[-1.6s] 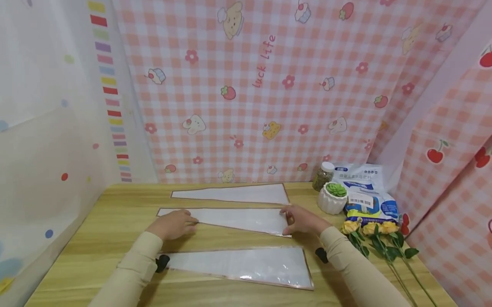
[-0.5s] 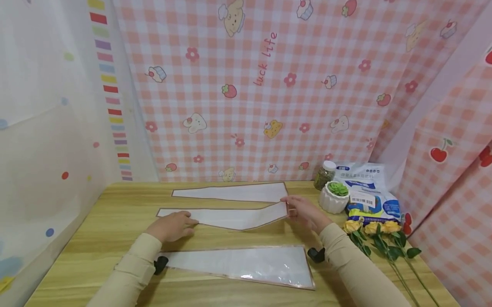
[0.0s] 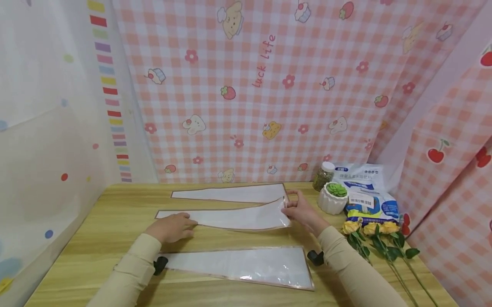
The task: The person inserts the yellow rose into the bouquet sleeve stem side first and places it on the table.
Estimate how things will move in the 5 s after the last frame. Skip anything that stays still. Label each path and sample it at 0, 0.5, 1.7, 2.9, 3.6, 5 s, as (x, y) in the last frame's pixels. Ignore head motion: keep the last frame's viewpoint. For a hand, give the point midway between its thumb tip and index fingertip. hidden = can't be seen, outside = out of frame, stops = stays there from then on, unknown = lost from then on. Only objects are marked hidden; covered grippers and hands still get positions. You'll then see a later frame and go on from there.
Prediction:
clear bouquet sleeve with white backing: (231, 219) (231, 219) (230, 217) (213, 220) (210, 231) (206, 225)
left hand: (197, 226) (196, 226) (192, 226) (269, 217) (272, 222) (263, 220)
right hand: (281, 199) (279, 202) (280, 205) (271, 212) (271, 216) (300, 210)

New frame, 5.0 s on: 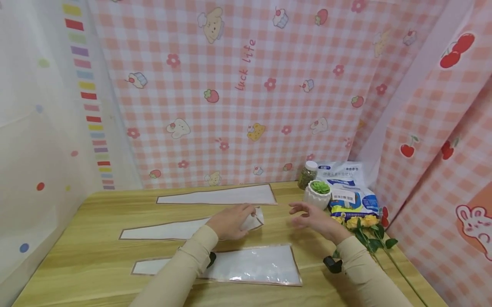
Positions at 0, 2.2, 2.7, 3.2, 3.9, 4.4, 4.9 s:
yellow rose with leafy stem: (380, 240) (383, 240) hidden hidden (396, 212) (415, 209) (415, 209)
right hand: (286, 209) (378, 241) unknown

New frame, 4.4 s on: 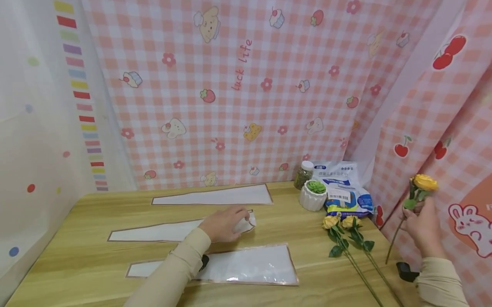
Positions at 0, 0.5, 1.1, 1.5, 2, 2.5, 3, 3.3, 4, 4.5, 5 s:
yellow rose with leafy stem: (409, 207) (408, 208) (411, 208) (401, 202) (399, 193) (391, 180) (380, 177) (367, 178) (345, 176) (332, 177) (320, 180)
right hand: (401, 204) (402, 201) (403, 201) (395, 194) (390, 188) (385, 176) (373, 173) (363, 173) (343, 171) (331, 171) (319, 176)

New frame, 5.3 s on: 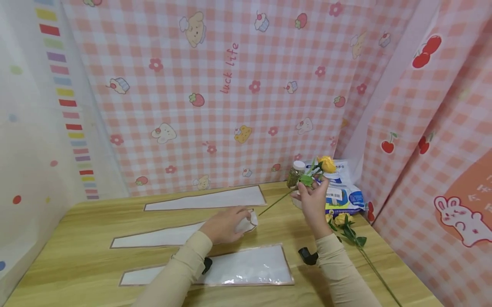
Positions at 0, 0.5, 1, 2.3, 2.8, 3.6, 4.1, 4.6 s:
clear bouquet sleeve with white backing: (187, 234) (187, 234) (188, 235) (186, 233) (184, 228) (180, 227) stops
yellow rose with leafy stem: (303, 182) (297, 187) (289, 194) (275, 202) (275, 203) (271, 200) (267, 199) (266, 201)
left hand: (247, 223) (248, 221) (249, 218) (245, 211) (241, 207) (237, 203) (233, 203) (235, 206)
right hand: (303, 177) (297, 182) (288, 189) (273, 196) (272, 197) (267, 202) (279, 203) (287, 192)

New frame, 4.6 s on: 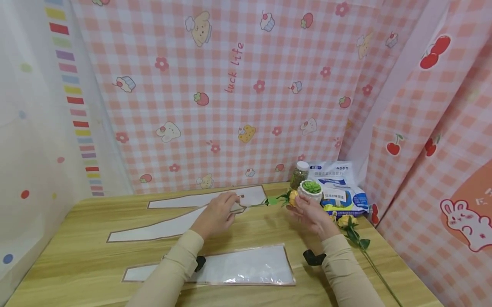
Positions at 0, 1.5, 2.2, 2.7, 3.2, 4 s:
clear bouquet sleeve with white backing: (180, 224) (190, 225) (188, 228) stops
yellow rose with leafy stem: (269, 201) (253, 203) (252, 206) (249, 209) (248, 209) (246, 207)
left hand: (237, 205) (244, 207) (246, 209) (247, 209) (247, 207) (234, 212)
right hand: (291, 193) (273, 195) (270, 197) stops

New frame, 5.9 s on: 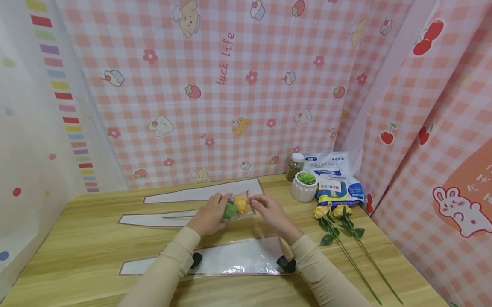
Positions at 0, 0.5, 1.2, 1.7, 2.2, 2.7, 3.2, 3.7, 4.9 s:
clear bouquet sleeve with white backing: (189, 217) (191, 218) (194, 217) (209, 215) (209, 218) stops
left hand: (230, 207) (233, 208) (236, 209) (215, 215) (198, 219) (198, 215) (198, 217) (198, 219) (212, 188)
right hand: (249, 198) (247, 202) (246, 206) (253, 200) (261, 202) (268, 191) (260, 190) (262, 193) (227, 188)

